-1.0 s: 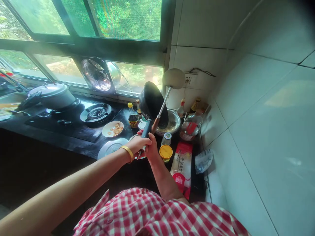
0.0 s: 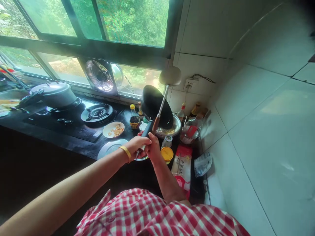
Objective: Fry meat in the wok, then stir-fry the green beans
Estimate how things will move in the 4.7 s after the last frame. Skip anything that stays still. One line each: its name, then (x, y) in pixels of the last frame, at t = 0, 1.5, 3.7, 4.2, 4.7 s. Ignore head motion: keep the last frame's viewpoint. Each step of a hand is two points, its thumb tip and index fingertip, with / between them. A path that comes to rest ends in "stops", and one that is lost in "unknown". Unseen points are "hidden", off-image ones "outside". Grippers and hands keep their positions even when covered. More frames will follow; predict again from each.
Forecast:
black wok: (156, 107) (78, 103) (88, 107) stops
metal spatula with wooden handle: (162, 105) (59, 103) (85, 114) stops
white and blue plastic packet: (203, 165) hidden (184, 147) hidden hidden
left hand: (150, 141)/(149, 147) (51, 129)/(45, 134) unknown
right hand: (149, 133)/(143, 134) (53, 124)/(55, 128) (185, 156)/(186, 158) unknown

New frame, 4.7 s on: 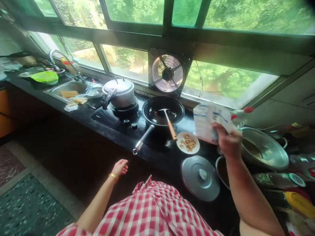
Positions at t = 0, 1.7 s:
left hand: (128, 160)/(126, 162) (108, 153)/(107, 155)

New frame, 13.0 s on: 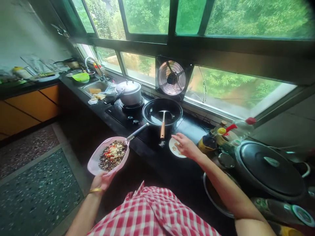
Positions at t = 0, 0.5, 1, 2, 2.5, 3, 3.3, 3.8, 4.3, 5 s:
metal spatula with wooden handle: (163, 123) (158, 114) (156, 115) (148, 122) (151, 124) (157, 119) (153, 120) (165, 123) (177, 122) (160, 124)
pink plastic bowl: (109, 156) (110, 139) (111, 127) (111, 126) (110, 126) (109, 129) (113, 125) (128, 108) (154, 92) (147, 91)
dark food pieces with chili and garlic: (113, 155) (114, 140) (116, 128) (114, 128) (115, 128) (115, 131) (118, 126) (128, 109) (152, 105) (150, 112)
right hand: (177, 145)/(171, 137) (161, 121)/(161, 121) (163, 113)/(167, 117) (145, 135)/(147, 132) (144, 139)/(151, 130) (154, 126)/(157, 125) (155, 128)/(158, 128) (166, 132)/(168, 131) (179, 133)/(181, 133) (163, 136)/(161, 134)

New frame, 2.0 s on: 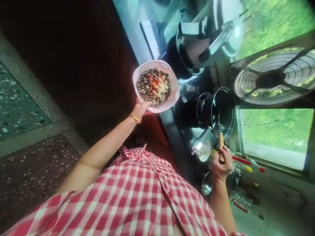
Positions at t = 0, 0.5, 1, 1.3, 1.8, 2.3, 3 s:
metal spatula with wooden handle: (220, 131) (217, 132) (244, 148) (237, 143) (245, 155) (256, 164) (249, 160)
pink plastic bowl: (156, 86) (156, 86) (163, 100) (185, 107) (230, 103) (269, 104) (282, 107)
dark food pieces with chili and garlic: (154, 87) (153, 87) (159, 100) (179, 105) (228, 104) (255, 125) (263, 148)
left hand: (151, 103)/(148, 100) (148, 106)/(148, 100) (151, 116)/(152, 112) (171, 121)/(172, 113) (216, 113)/(212, 102) (264, 105)/(283, 89) (276, 99)/(310, 81)
right hand: (217, 153)/(219, 149) (205, 149)/(218, 145) (247, 162)/(242, 157) (243, 163)/(237, 157) (247, 172)/(242, 166) (258, 182)/(252, 175) (247, 179)/(247, 174)

